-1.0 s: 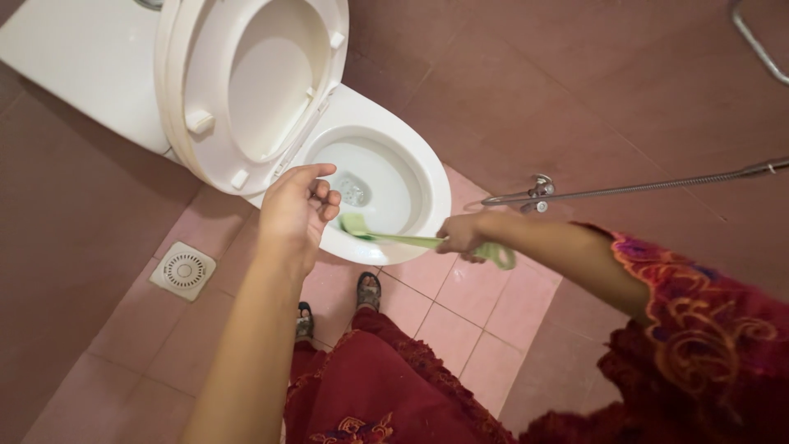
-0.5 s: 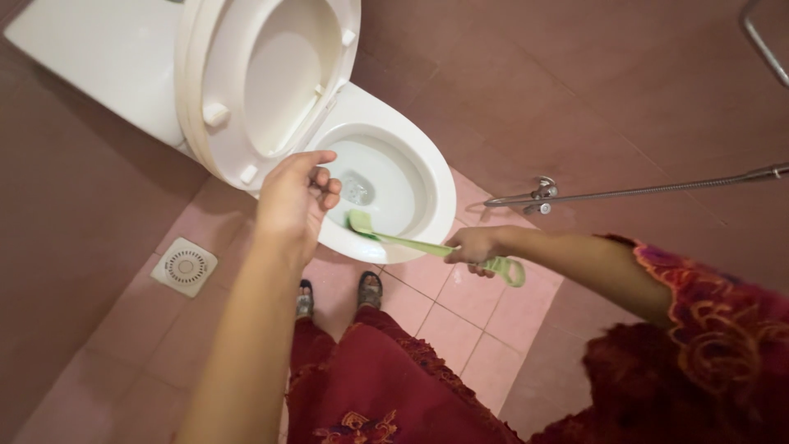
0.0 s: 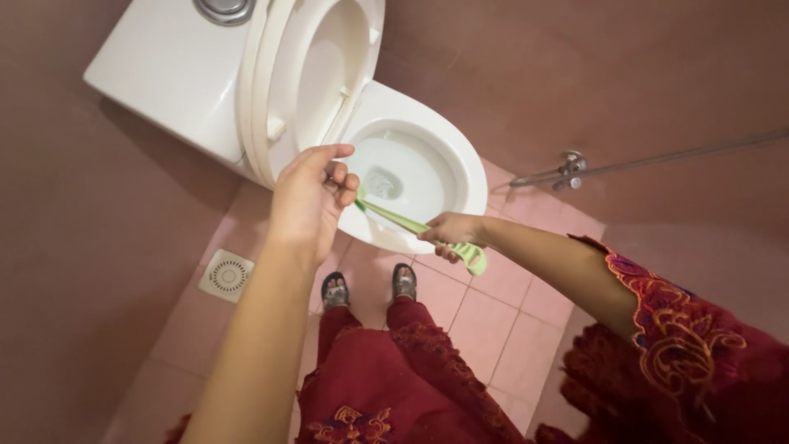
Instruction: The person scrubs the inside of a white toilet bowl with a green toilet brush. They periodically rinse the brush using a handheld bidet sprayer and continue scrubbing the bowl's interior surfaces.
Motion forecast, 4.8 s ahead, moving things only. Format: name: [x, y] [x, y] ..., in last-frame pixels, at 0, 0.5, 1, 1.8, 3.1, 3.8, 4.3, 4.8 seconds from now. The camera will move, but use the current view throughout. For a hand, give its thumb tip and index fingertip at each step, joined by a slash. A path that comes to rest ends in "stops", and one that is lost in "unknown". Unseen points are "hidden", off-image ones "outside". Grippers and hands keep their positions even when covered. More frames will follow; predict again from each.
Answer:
green toilet brush: [417, 228] [406, 234] [381, 198] [390, 191] [392, 197] [377, 187] [388, 185] [376, 178]
left hand: [332, 150]/[347, 152] [316, 146]/[332, 147] [304, 145]/[316, 153] [308, 130]/[318, 142] [296, 112]/[309, 123] [299, 120]/[312, 133] [293, 109]/[312, 129] [306, 114]/[324, 131]
right hand: [420, 239]/[419, 245] [409, 250]/[408, 250] [379, 209]/[380, 214] [390, 207]/[389, 210] [370, 208]/[373, 210] [365, 202]/[368, 201] [373, 189]/[373, 192] [373, 191]/[376, 195]

